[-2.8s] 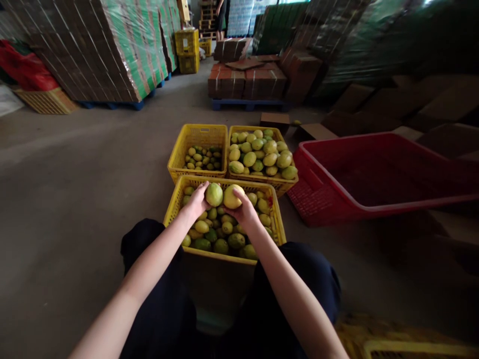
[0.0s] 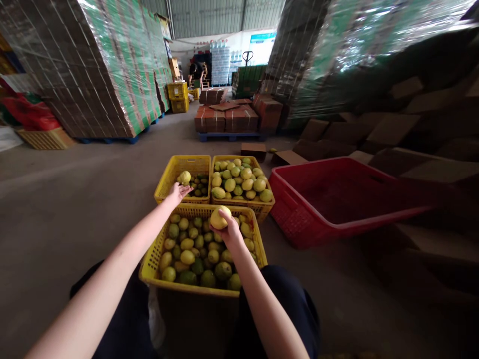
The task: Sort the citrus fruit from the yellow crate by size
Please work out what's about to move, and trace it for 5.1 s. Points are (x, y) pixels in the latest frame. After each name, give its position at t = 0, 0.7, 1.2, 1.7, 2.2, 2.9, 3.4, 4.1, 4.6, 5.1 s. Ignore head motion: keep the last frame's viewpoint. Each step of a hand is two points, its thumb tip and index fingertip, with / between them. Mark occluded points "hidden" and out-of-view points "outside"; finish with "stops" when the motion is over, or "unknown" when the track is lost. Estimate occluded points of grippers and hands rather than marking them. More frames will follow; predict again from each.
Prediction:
large yellow citrus fruit: (219, 217) (210, 238) (223, 173) stops
smooth yellow citrus fruit: hidden hidden hidden hidden hidden (232, 207) (243, 218) (227, 216) (215, 225) (202, 224)
ridged yellow-green citrus fruit: hidden hidden hidden hidden hidden hidden hidden (201, 225) (184, 216) (185, 220)
left hand: (180, 188)/(189, 189) (189, 231)/(187, 231) (179, 222)/(178, 224) (181, 228)/(180, 228) (187, 243)/(187, 241) (191, 254)/(190, 252) unknown
right hand: (217, 210)/(221, 211) (211, 228)/(210, 232) (222, 176)/(228, 169) (220, 207)/(222, 195) (213, 265)/(211, 253) (238, 201)/(229, 199) (247, 203)/(239, 209) (227, 201)/(225, 206) (217, 212)/(216, 216) (190, 230)/(201, 213)

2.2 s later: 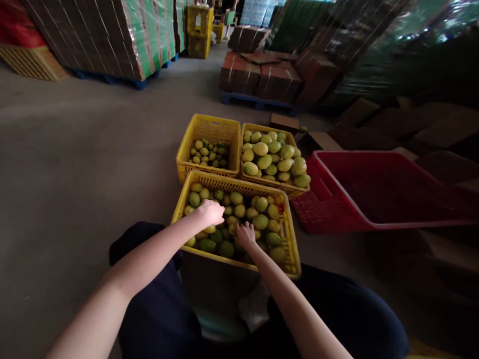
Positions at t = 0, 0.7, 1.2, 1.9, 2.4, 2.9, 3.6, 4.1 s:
smooth yellow citrus fruit: hidden (306, 198) (306, 210) (290, 205) (267, 211) (258, 210) stops
ridged yellow-green citrus fruit: hidden hidden hidden (245, 206) (225, 194) (234, 200) (241, 202) (234, 195)
right hand: (235, 240)/(233, 228) (320, 192)/(304, 186) (318, 193)/(304, 198) (294, 187)/(289, 192) (276, 198)/(267, 200) (244, 214)/(257, 196) (260, 203)/(259, 197) (268, 196)/(261, 193)

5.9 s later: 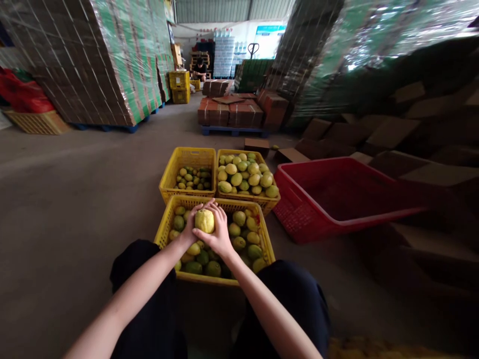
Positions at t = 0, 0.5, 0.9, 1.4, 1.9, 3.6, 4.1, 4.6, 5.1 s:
smooth yellow citrus fruit: (212, 213) (204, 211) (196, 209) (194, 215) (195, 216) hidden (202, 208) (205, 202) (211, 202)
ridged yellow-green citrus fruit: (204, 220) (210, 219) (218, 213) (218, 220) (216, 224) (222, 216) (223, 213) (223, 212) (233, 204)
right hand: (193, 229)/(203, 208) (198, 224)/(209, 205) (209, 214)/(220, 200) (203, 226)/(215, 209) (203, 230)/(212, 212) (229, 203)/(216, 213) (229, 204)/(216, 211) (223, 207)/(223, 206) (224, 213)/(237, 195)

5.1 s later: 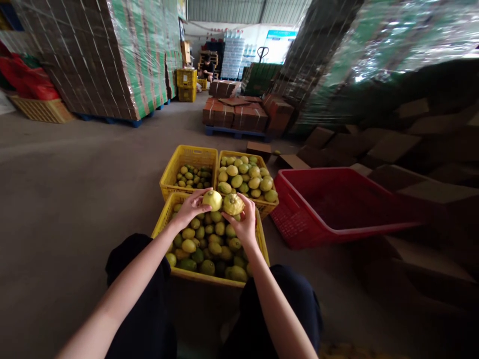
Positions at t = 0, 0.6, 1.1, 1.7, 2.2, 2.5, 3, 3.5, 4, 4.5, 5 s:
smooth yellow citrus fruit: (213, 200) (210, 201) (206, 206) (205, 181) (205, 169) hidden hidden hidden hidden hidden hidden
ridged yellow-green citrus fruit: (233, 204) (230, 208) (224, 211) (230, 223) (229, 223) (222, 227) (247, 201) (241, 194) (248, 151) stops
left hand: (213, 208)/(211, 191) (204, 195)/(205, 197) (207, 198)/(208, 201) unknown
right hand: (223, 213)/(237, 196) (232, 214)/(232, 205) (233, 216)/(232, 211) (237, 212)/(232, 217) (237, 211)/(232, 215) (232, 215)/(226, 218) (241, 204)/(245, 192) (242, 196)/(245, 184) (250, 203)/(253, 188) (249, 202)/(251, 190) (251, 187)/(253, 177)

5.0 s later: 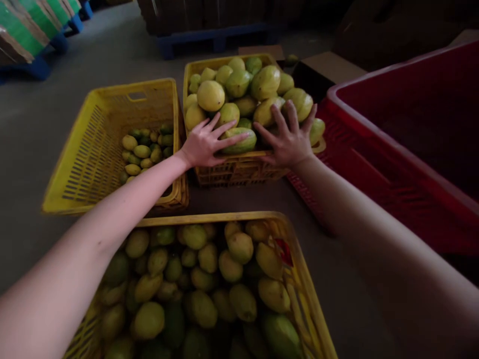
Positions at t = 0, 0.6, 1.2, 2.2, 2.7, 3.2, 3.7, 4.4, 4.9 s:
yellow crate of large citrus: (249, 125) (250, 97) (245, 76) (231, 60) stops
yellow crate of mixed citrus: (198, 294) (198, 294) (198, 294) (198, 294) (198, 294) (173, 276) (150, 294) (127, 249) (124, 248)
left hand: (227, 161)/(242, 137) (236, 109)/(249, 77) (225, 84)/(238, 50) (202, 232)/(204, 204) outside/(203, 327) (45, 347)/(45, 338) outside (15, 293)/(8, 303) (17, 277)/(8, 286)
right hand: (250, 153)/(252, 126) (257, 106)/(260, 83) (246, 77)/(253, 53) (268, 214)/(262, 198) unknown

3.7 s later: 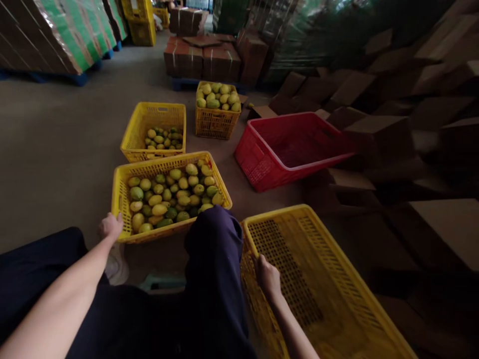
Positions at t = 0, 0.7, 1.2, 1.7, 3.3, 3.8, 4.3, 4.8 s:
empty yellow crate: (318, 289) (290, 242) (252, 188) (232, 153) (223, 145) (223, 145) (223, 145) (228, 140)
yellow crate of mixed citrus: (169, 196) (152, 186) (150, 188) (153, 192) (155, 178) (164, 196) (170, 211) (176, 207)
left hand: (121, 214)/(113, 219) (107, 182)/(99, 189) (104, 178)/(97, 183) (104, 182)/(98, 184) (98, 193)/(96, 189) (104, 217)/(101, 211) (123, 177)/(121, 180) (162, 142)/(159, 143)
right hand: (256, 258)/(257, 265) (249, 246)/(246, 251) (213, 172)/(216, 177) (224, 138)/(221, 140) (195, 182)/(198, 180) (207, 199)/(204, 199) (232, 179)/(231, 178) (223, 164)/(223, 168)

